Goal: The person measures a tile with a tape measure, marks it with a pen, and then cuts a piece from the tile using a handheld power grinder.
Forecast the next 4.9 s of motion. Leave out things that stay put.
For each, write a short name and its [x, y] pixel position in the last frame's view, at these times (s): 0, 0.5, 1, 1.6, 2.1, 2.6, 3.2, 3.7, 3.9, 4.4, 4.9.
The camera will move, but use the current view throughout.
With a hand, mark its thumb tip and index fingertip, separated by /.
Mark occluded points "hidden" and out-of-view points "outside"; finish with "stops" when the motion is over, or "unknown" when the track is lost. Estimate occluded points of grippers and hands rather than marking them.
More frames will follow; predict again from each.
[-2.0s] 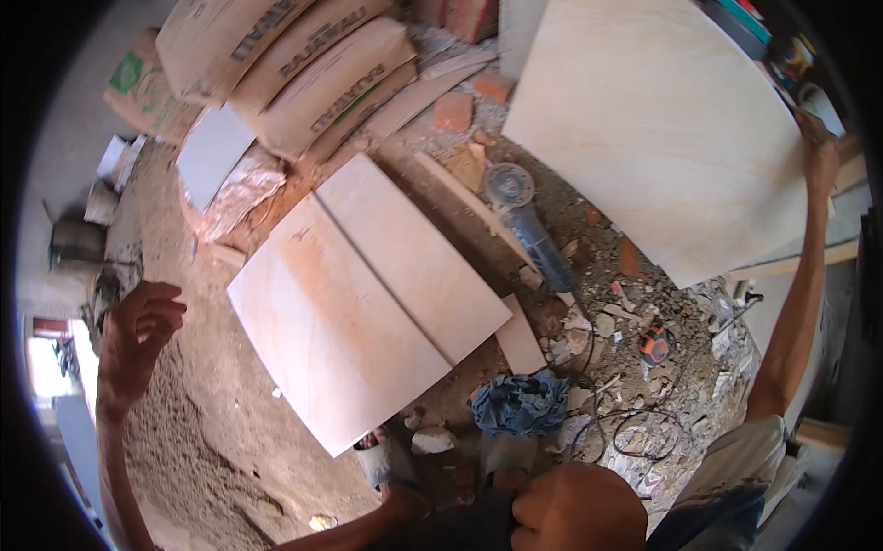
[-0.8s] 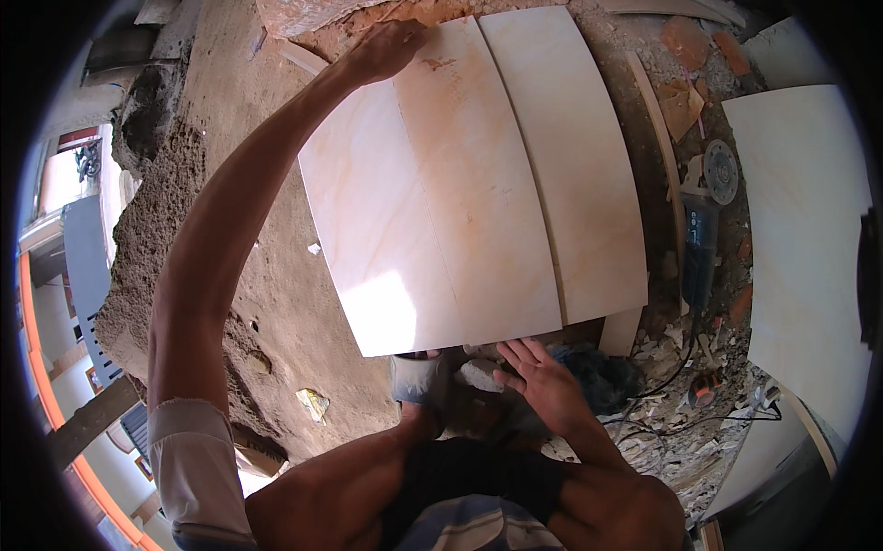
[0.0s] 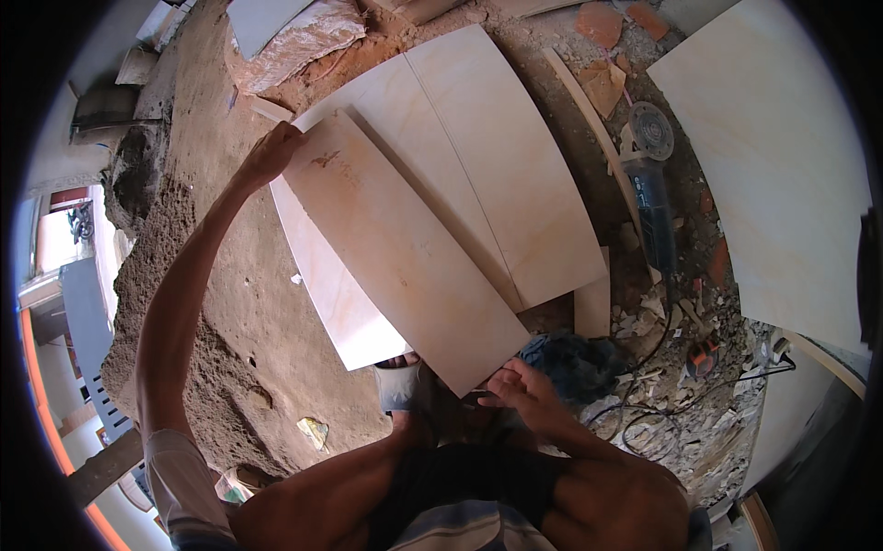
narrow beige tile strip: [400, 251] [632, 152] [733, 197] [725, 199] [722, 189] stops
large beige square tile: [462, 179] [462, 179] [462, 179] [462, 179] [462, 179] [426, 197] [422, 210] [430, 231] stops
blue angle grinder: [651, 193] [651, 193] [651, 193] [651, 193] [648, 178] [674, 201] [729, 265] [784, 338] [805, 384] [820, 413] [819, 373]
blue rag: [577, 365] [577, 365] [577, 365] [577, 365] [577, 365] [577, 365] [577, 365] [577, 365] [585, 367] [628, 260] [648, 145]
left hand: [303, 135]/[297, 138] [469, 3]/outside [673, 70]/[658, 63] [679, 84]/[663, 86] [442, 73]/[433, 90] [314, 265]/[327, 264] [331, 299]/[343, 296] [485, 423]/[508, 388] [549, 387]/[578, 356] [668, 228]/[642, 203] [627, 131]/[586, 76]
right hand: [492, 381]/[487, 366] [702, 324]/[706, 314] [749, 324]/[755, 322] [748, 316]/[751, 320] [628, 231]/[663, 209] [655, 242]/[671, 230] [695, 347]/[678, 258] [766, 409]/[741, 261] [774, 444]/[778, 306] [779, 473]/[801, 371] [769, 447]/[782, 343]

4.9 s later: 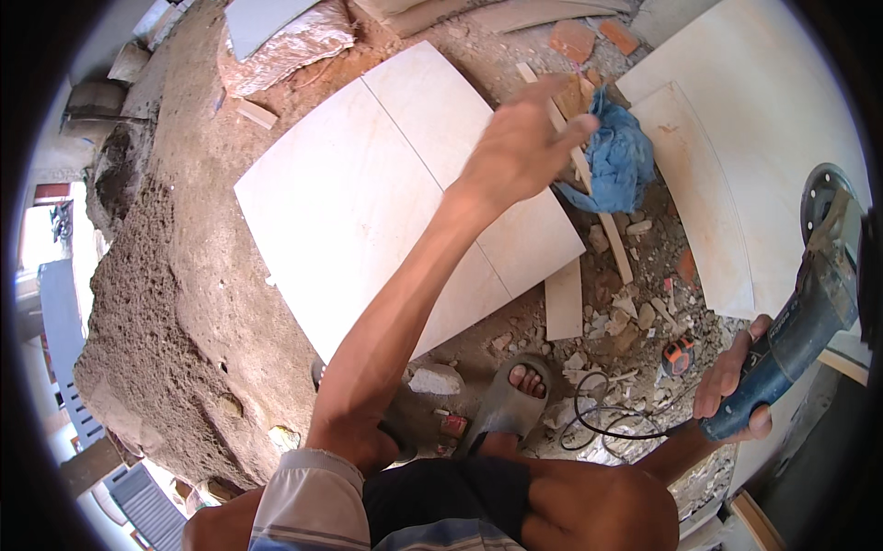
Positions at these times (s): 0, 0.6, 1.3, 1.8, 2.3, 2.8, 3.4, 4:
large beige square tile: [393, 207] [389, 223] [334, 241] [334, 241] [386, 238] [392, 232] [385, 229] [378, 224]
blue angle grinder: [800, 328] [695, 251] [499, 247] [431, 258] [353, 173] [337, 126] stops
left hand: [592, 129]/[555, 82] [307, 280]/[317, 288] [448, 252]/[525, 249] [370, 257]/[469, 250] [278, 278]/[270, 293] [285, 276]/[296, 288] [285, 279]/[298, 294] [283, 276]/[294, 288]
right hand: [760, 414]/[758, 315] [635, 377]/[635, 263] [518, 358]/[467, 305] [450, 366]/[412, 302] [364, 235]/[388, 195] [346, 170]/[368, 141] [340, 163]/[368, 135] [340, 159]/[365, 138]

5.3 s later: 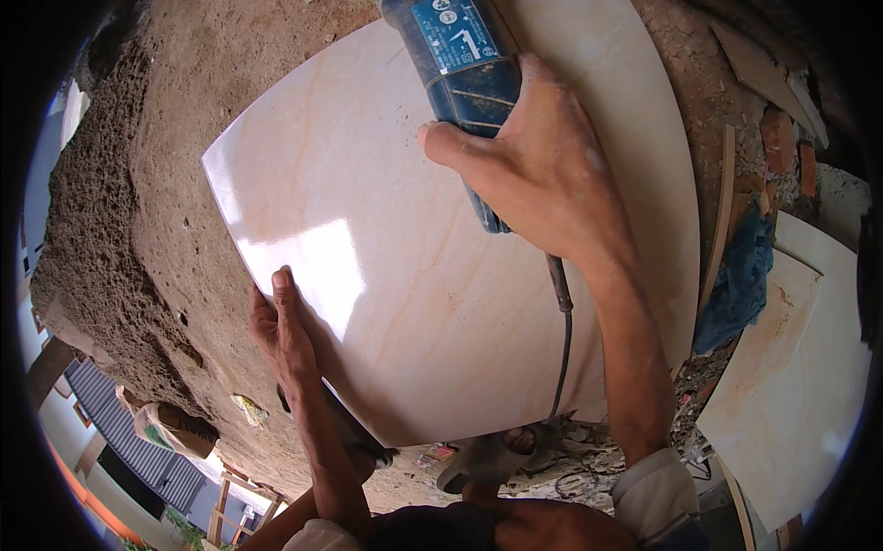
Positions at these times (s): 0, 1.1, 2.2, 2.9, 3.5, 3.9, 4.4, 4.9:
large beige square tile: [448, 227] [447, 228] [448, 232] [450, 235] [453, 238] [452, 237] [452, 241] [453, 246]
blue angle grinder: [457, 44] [453, 37] [464, 56] [474, 69] [479, 81] [481, 78] [489, 97] [499, 117]
left hand: [278, 271]/[291, 279] [278, 271]/[290, 275] [276, 273]/[283, 266] [270, 275]/[282, 267] [271, 274]/[278, 260] stops
right hand: [442, 139]/[498, 104] [425, 133]/[500, 97] [441, 158]/[502, 126] [451, 176]/[509, 140] [464, 190]/[509, 158] [461, 188]/[503, 153] [486, 205]/[527, 189] [492, 225]/[532, 204]

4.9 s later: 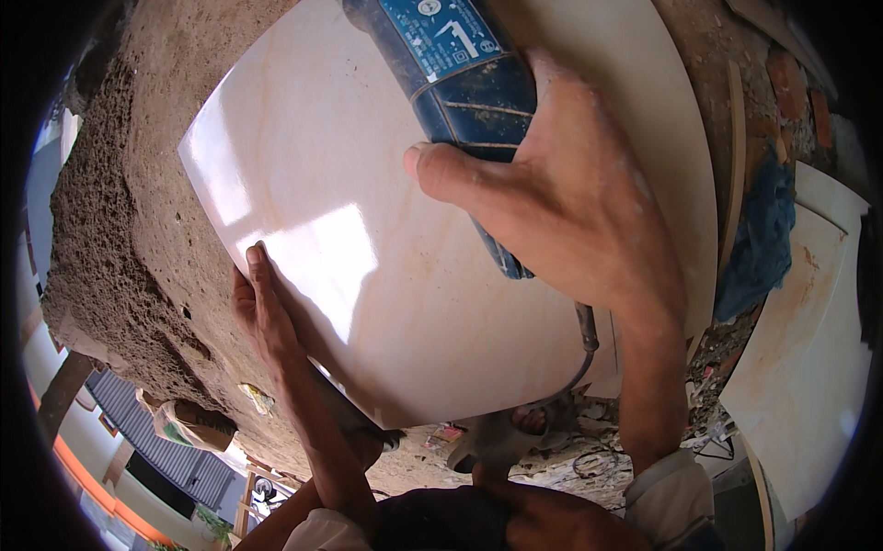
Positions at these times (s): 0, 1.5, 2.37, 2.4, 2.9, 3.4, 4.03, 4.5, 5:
large beige square tile: [441, 211] [421, 204] [429, 201] [429, 201] [435, 203] [441, 205] [445, 210] [448, 212] [443, 224]
blue angle grinder: [446, 47] [470, 100] [487, 130] [487, 130] [497, 150] [512, 173] [522, 196] [526, 211] [532, 227]
right hand: [448, 165]/[504, 143] [466, 218]/[513, 166] [477, 249]/[523, 198] [477, 250]/[524, 200] [487, 275]/[532, 225] [499, 288]/[538, 238] [503, 312]/[545, 255] [510, 330]/[548, 270] [515, 339]/[552, 284]

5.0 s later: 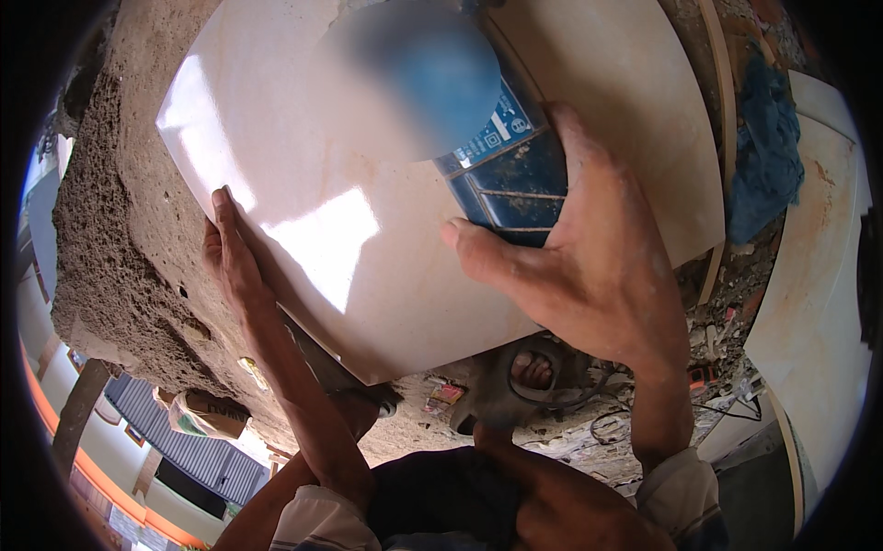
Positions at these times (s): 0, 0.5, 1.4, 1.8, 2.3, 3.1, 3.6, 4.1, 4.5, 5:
large beige square tile: [418, 163] [420, 168] [423, 151] [415, 111] [409, 106] [406, 106] [406, 104] [413, 111] [417, 117] [420, 128]
blue angle grinder: [469, 103] [477, 120] outside outside outside outside outside outside outside outside
left hand: [217, 195]/[235, 192] [219, 194]/[234, 193] [218, 165]/[231, 160] [221, 165]/[234, 165] [222, 165]/[236, 167] [223, 165]/[236, 169] [222, 165]/[236, 168] [219, 165]/[233, 166] [220, 166]/[230, 163] [217, 163]/[227, 162]
right hand: [466, 232]/[512, 173] [475, 247]/[519, 182] [384, 61]/[466, 22] [358, 7]/outside outside [354, 2]/outside [345, 2]/outside [344, 7]/outside [368, 31]/[442, 36] [403, 71]/[478, 53]

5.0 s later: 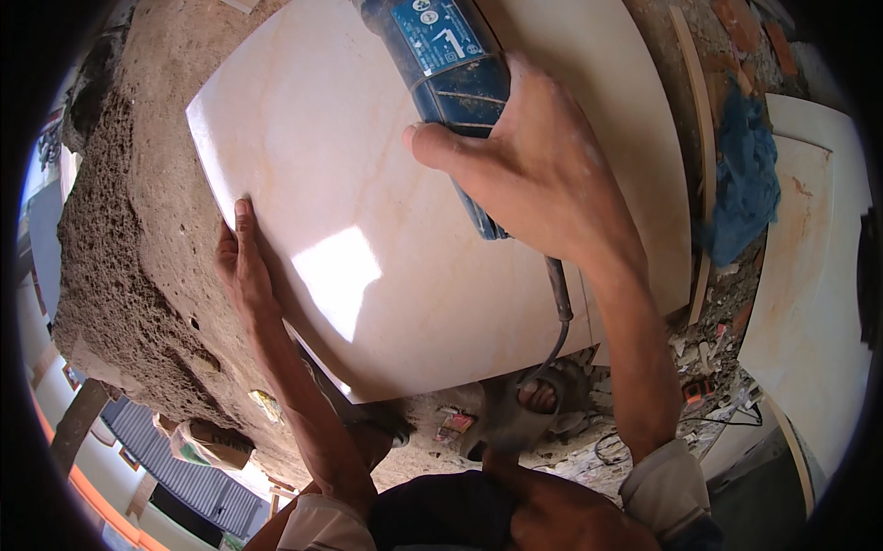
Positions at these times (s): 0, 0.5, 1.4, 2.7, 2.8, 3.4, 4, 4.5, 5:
large beige square tile: [430, 176] [416, 179] [431, 186] [435, 191] [435, 192] [431, 204] [433, 210] [435, 211] [438, 215]
blue angle grinder: [440, 41] [457, 78] [487, 141] [510, 194] [510, 198] [516, 217] [525, 235] [530, 249] [536, 265]
left hand: [242, 204]/[247, 201] [239, 204]/[245, 199] [237, 201]/[244, 195] [238, 194]/[244, 190] [238, 194]/[244, 190] [236, 191]/[246, 189] stops
right hand: [435, 141]/[491, 118] [445, 182]/[492, 152] [470, 245]/[512, 204] [491, 297]/[529, 242] [491, 299]/[529, 243] [498, 318]/[536, 263] [506, 335]/[540, 280] [507, 347]/[542, 286] [509, 358]/[546, 298]

